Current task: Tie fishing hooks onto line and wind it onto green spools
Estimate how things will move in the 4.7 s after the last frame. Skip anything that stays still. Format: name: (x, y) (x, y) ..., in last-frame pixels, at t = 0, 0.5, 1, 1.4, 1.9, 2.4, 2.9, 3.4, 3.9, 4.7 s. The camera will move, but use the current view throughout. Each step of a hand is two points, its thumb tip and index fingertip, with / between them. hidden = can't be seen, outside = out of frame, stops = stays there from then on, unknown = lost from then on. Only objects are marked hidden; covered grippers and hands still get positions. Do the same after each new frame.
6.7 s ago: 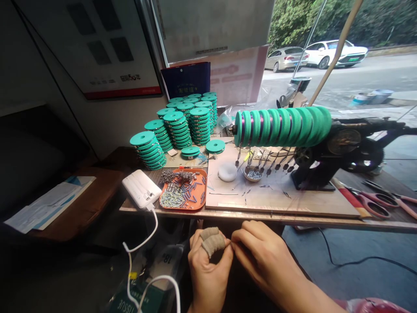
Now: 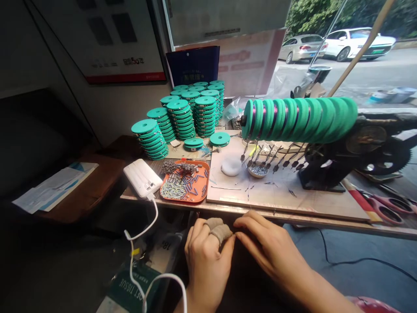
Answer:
thin blue threading pin: hidden (233, 232) (230, 233) (228, 234) (225, 235) (214, 218) (216, 216) (214, 218) (217, 225) (217, 229)
left hand: (228, 233)/(233, 234) (230, 236)/(233, 228) (231, 237)/(234, 239) (231, 238)/(234, 241) (217, 233)/(217, 242) (187, 199)/(187, 201) (191, 197)/(190, 202) (189, 197)/(193, 203) (204, 217)/(199, 216) (211, 229)/(201, 217)
right hand: (241, 231)/(235, 235) (244, 229)/(239, 237) (241, 232)/(237, 240) (237, 235)/(237, 245) (229, 235)/(228, 239) (226, 217)/(222, 219) (226, 215)/(224, 218) (225, 218)/(223, 221) (230, 229)/(226, 230) (226, 231)/(222, 235)

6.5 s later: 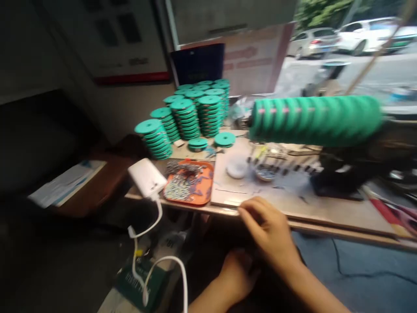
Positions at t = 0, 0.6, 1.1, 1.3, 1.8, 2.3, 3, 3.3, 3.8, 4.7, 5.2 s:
left hand: (261, 265)/(260, 253) (228, 247)/(214, 235) (206, 232)/(206, 232) (215, 232)/(217, 228) (268, 303)/(274, 287) (240, 265)/(249, 255) (231, 236)/(232, 206) (228, 237)/(230, 206) (220, 234)/(231, 204) (218, 226)/(232, 203) (218, 225)/(235, 199)
right hand: (242, 209)/(240, 216) (242, 221)/(246, 220) (246, 205)/(251, 208) (251, 202)/(256, 205) (248, 209)/(254, 208) (236, 204)/(240, 209) (239, 202)/(240, 210) (239, 201)/(239, 210) (260, 201)/(260, 209) (283, 195)/(280, 203) (284, 198)/(287, 205)

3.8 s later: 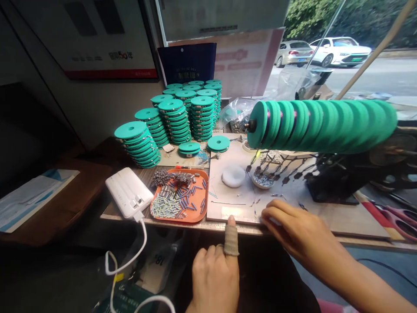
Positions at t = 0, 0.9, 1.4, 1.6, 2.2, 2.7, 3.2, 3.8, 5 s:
left hand: (220, 256)/(232, 221) (218, 247)/(233, 219) (218, 246)/(237, 216) (219, 245)/(239, 217) (218, 246)/(240, 217) (218, 253)/(229, 220) (246, 259)/(256, 250) (245, 236)/(247, 234) (245, 240)/(241, 221)
right hand: (266, 217)/(265, 226) (290, 210)/(286, 217) (291, 212)/(295, 220) (289, 214)/(294, 221) (287, 215)/(299, 225) (289, 212)/(286, 223) (284, 217)/(288, 229) (248, 243)/(251, 256) (252, 237)/(254, 249)

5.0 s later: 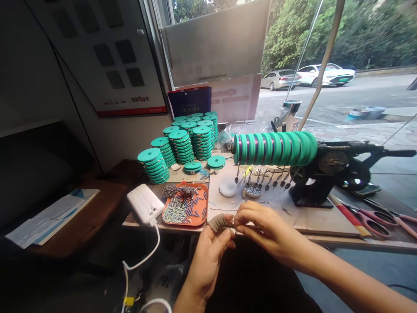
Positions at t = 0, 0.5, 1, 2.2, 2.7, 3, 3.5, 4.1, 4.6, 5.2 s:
left hand: (232, 227)/(231, 217) (240, 232)/(241, 241) (239, 232)/(241, 233) (240, 234)/(248, 242) (240, 235)/(248, 238) (239, 235)/(245, 241) (239, 236)/(247, 238) (241, 240)/(249, 241) (244, 242)/(247, 242) (243, 246)/(244, 245)
right hand: (237, 225)/(239, 234) (238, 227)/(242, 236) (258, 226)/(253, 220) (235, 230)/(240, 239) (233, 232)/(236, 237) (235, 232)/(236, 237) (236, 233)/(238, 238) (234, 234)/(238, 240) (235, 235)/(239, 241) (273, 246)/(268, 245)

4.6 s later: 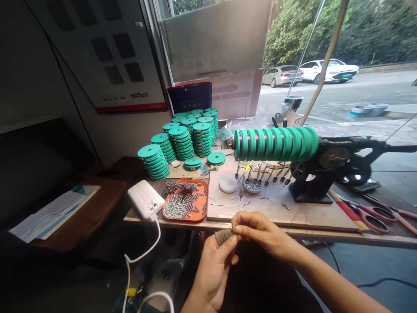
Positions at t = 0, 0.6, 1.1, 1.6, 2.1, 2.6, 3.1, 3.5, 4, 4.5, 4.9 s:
thin purple fishing line: hidden (257, 233) (262, 236) (268, 239) (273, 241) (316, 230) (267, 228) (276, 229) (278, 228) (286, 217) hidden
left hand: (242, 235)/(246, 236) (242, 239)/(242, 238) (249, 243)/(251, 237) (248, 241)/(252, 240) (254, 243)/(252, 238) (289, 250)/(284, 245) (262, 226)/(259, 227) (279, 230)/(279, 237) (279, 230)/(278, 229) (279, 232)/(275, 236) (273, 223)/(272, 226)
right hand: (234, 229)/(238, 235) (272, 239)/(266, 239) (242, 237)/(243, 242) (237, 235)/(241, 240) (304, 245)/(301, 245) (314, 293)/(302, 284) (277, 236)/(265, 219) (278, 225)/(262, 213) (286, 230)/(285, 221) (294, 244)/(285, 250) (261, 212)/(265, 221)

